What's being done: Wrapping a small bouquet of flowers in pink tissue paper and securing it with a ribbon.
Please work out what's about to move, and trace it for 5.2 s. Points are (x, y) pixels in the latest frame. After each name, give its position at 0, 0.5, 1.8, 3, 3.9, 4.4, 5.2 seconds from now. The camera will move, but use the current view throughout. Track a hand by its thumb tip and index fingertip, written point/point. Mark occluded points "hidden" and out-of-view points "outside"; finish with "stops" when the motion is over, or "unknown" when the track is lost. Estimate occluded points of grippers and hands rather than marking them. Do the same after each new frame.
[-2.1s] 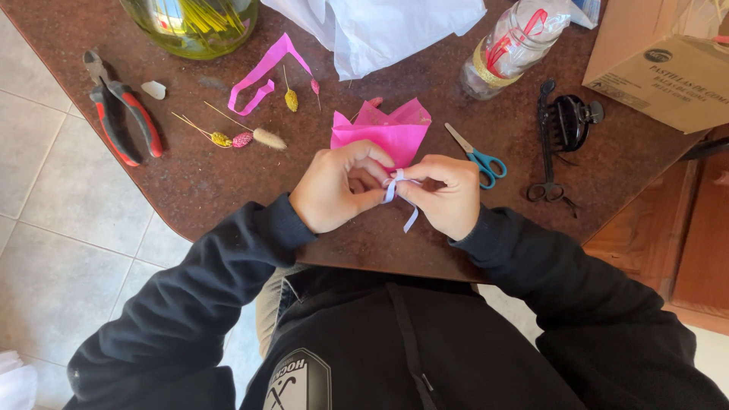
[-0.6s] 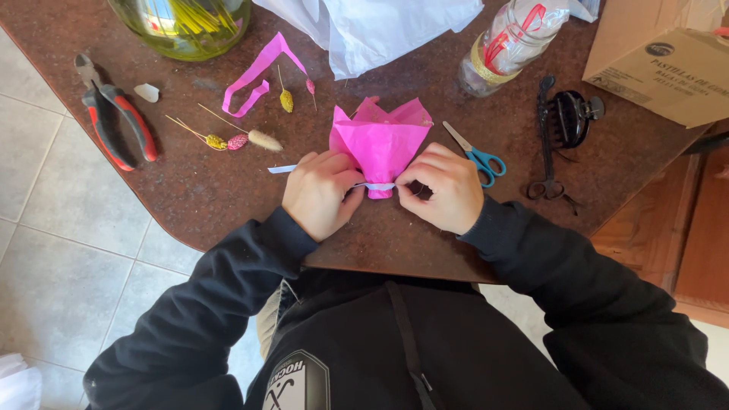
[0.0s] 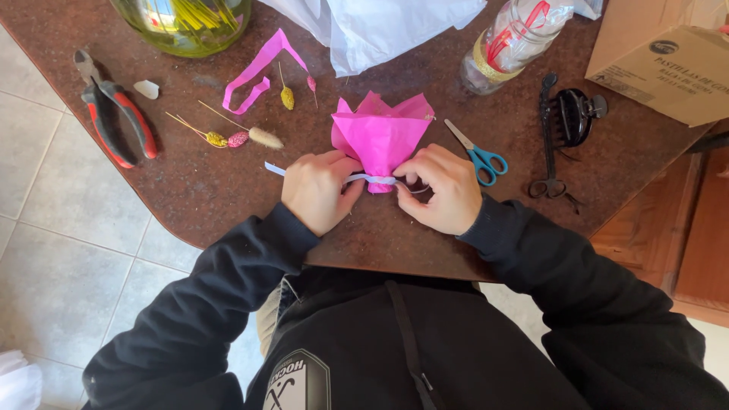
small bouquet in pink tissue paper: (382, 138) (382, 132) (380, 133) (379, 131) (374, 106) (431, 196) (425, 168)
thin pale lavender ribbon: (379, 179) (384, 171) (381, 175) (380, 172) (386, 162) hidden hidden
left hand: (360, 181)/(358, 176) (365, 177)/(366, 172) (332, 160)/(335, 153) (360, 183)/(356, 168) (389, 165)/(377, 145) (389, 215)/(378, 197) (393, 205)/(378, 185)
right hand: (401, 185)/(402, 176) (404, 173)/(407, 166) (411, 176)/(409, 164) (406, 179)/(408, 167) (405, 164)/(408, 150) (428, 181)/(433, 146) (423, 162)/(424, 130)

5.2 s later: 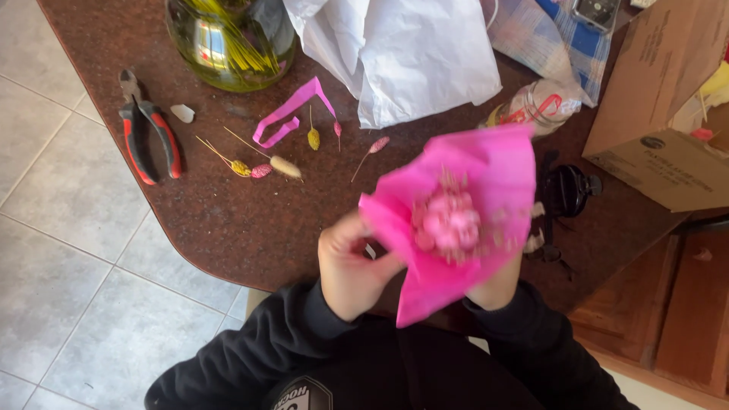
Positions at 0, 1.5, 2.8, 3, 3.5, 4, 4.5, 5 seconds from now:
small bouquet in pink tissue paper: (451, 221) (439, 177) (413, 179) (408, 179) (397, 183) (401, 185) (420, 190) (426, 201)
thin pale lavender ribbon: hidden (411, 230) (420, 233) (422, 232) (427, 235) (430, 245) (431, 251) (430, 262)
left hand: (417, 250)/(406, 230) (424, 244)/(422, 207) (401, 230)/(407, 198) (405, 232)/(408, 196) (398, 233)/(398, 189) (405, 237)/(404, 176) (410, 240)/(415, 189) (409, 250)/(425, 211)
right hand: (450, 215)/(453, 187) (436, 228)/(450, 192) (438, 242)/(438, 217) (429, 248)/(435, 216) (434, 247)/(449, 213) (463, 238)/(471, 230) (458, 242)/(465, 239) (461, 267)/(459, 250)

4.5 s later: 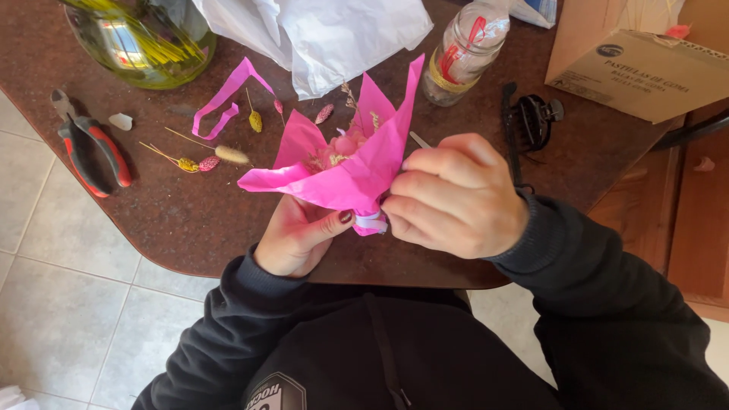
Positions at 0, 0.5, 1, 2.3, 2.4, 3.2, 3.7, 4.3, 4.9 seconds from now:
small bouquet in pink tissue paper: (344, 159) (353, 171) (333, 157) (357, 143) (355, 142) (353, 139) (348, 133) (348, 131) (354, 123)
thin pale lavender ribbon: (369, 221) (371, 232) (369, 213) (370, 184) (370, 180) (367, 176) (360, 172) (360, 168) (359, 158)
left hand: (350, 213)/(350, 160) (351, 224)/(364, 181) (347, 214)/(350, 174) (356, 184)/(366, 174) (354, 182)/(364, 173) (341, 180)/(343, 172) (344, 176)/(343, 171) (342, 172)/(340, 166) (336, 155)/(327, 150)
right hand: (389, 206)/(390, 201) (399, 231)/(388, 214) (409, 180)/(412, 177) (390, 177)/(380, 167) (388, 173)/(379, 165) (396, 177)/(389, 165) (380, 171)/(377, 165) (380, 169)/(380, 161) (389, 154)/(387, 147)

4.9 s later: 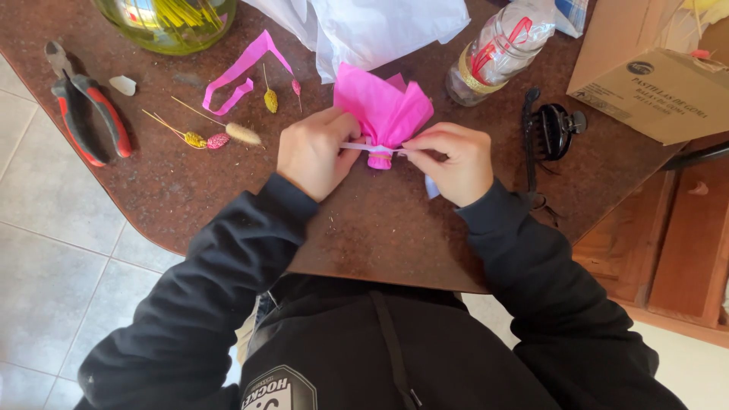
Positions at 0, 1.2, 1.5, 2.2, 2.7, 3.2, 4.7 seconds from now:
small bouquet in pink tissue paper: (383, 113) (375, 106) (374, 106) (374, 104) (374, 104) (377, 97) (372, 105)
left hand: (356, 144)/(348, 138) (339, 137)/(339, 137) (338, 140)/(338, 138) (351, 151)/(346, 136) (372, 141)/(366, 139) (368, 140)/(369, 136) (366, 167)/(362, 159)
right hand: (411, 148)/(412, 140) (430, 152)/(432, 149) (429, 148)/(432, 146) (431, 145)/(430, 146) (397, 137)/(391, 136) (384, 140)/(376, 134) (379, 144)/(377, 142)

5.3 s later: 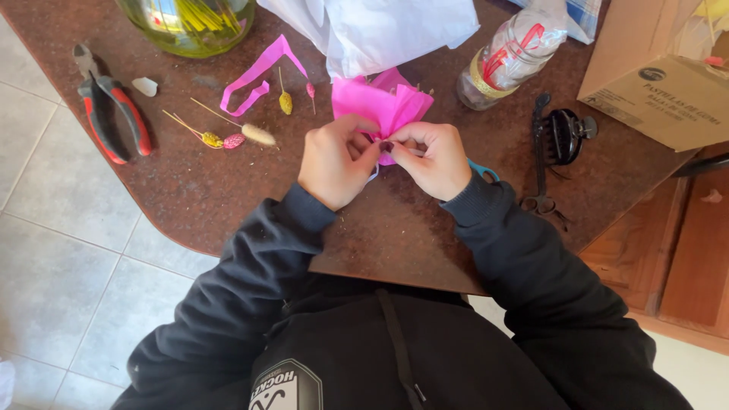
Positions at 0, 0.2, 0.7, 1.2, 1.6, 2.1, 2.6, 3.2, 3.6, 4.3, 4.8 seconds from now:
small bouquet in pink tissue paper: (382, 107) (381, 108) (382, 108) (380, 108) (381, 106) (380, 108) (379, 112) (376, 100) (464, 47) (454, 29) (448, 20)
thin pale lavender ribbon: (378, 153) (378, 154) (386, 148) (388, 146) (385, 143) (390, 143) (389, 147) (387, 139) (424, 126) (419, 114) (431, 101)
left hand: (375, 144)/(374, 134) (377, 146)/(375, 140) (378, 143)/(377, 143) (376, 143)/(358, 135) (378, 145)/(361, 137) (371, 139)/(351, 140) (353, 139)/(344, 133) (360, 150)/(369, 134) (386, 137)/(390, 96) (411, 108)/(420, 88) (425, 113)/(422, 67)
right hand: (393, 146)/(389, 145) (393, 149)/(388, 146) (397, 148)/(393, 143) (406, 145)/(401, 138) (397, 143)/(396, 138) (408, 138)/(410, 134) (425, 127)/(427, 124) (391, 154)/(410, 142) (431, 136)/(437, 96) (434, 135)/(444, 91) (427, 116)/(444, 79)

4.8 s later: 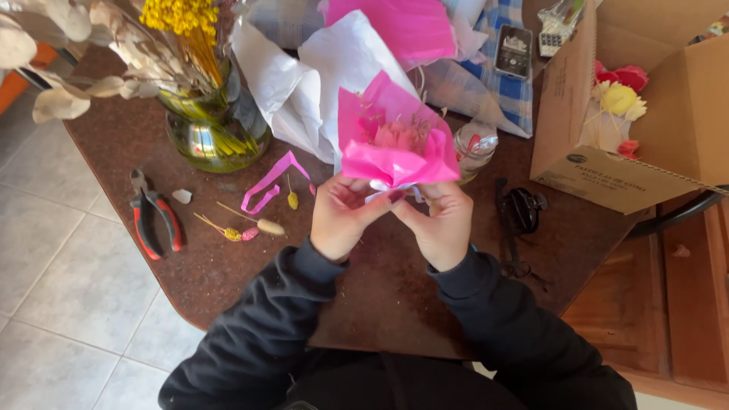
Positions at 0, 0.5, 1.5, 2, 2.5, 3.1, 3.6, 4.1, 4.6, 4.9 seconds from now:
small bouquet in pink tissue paper: (396, 141) (386, 138) (384, 138) (393, 141) (405, 140) (408, 139) (422, 139) (432, 137) (399, 149) (401, 146)
thin pale lavender ribbon: (393, 190) (385, 180) (389, 182) (392, 187) (403, 181) (406, 178) (413, 182) (419, 181) (417, 190) hidden
left hand: (390, 199)/(384, 169) (378, 190)/(372, 168) (378, 188)/(377, 171) (383, 196)/(383, 180) (384, 193)/(383, 171) (388, 192)/(390, 182) (395, 195)/(396, 189) (393, 198)/(395, 194) (398, 195)/(385, 172) (394, 194)/(382, 178)
right hand: (392, 201)/(400, 176) (401, 194)/(401, 180) (406, 201)/(404, 193) (404, 207)/(406, 176) (408, 191)/(400, 170) (414, 185)/(404, 165) (421, 186)/(418, 165) (429, 183)/(424, 162) (409, 195)/(416, 158) (405, 193)/(415, 156)

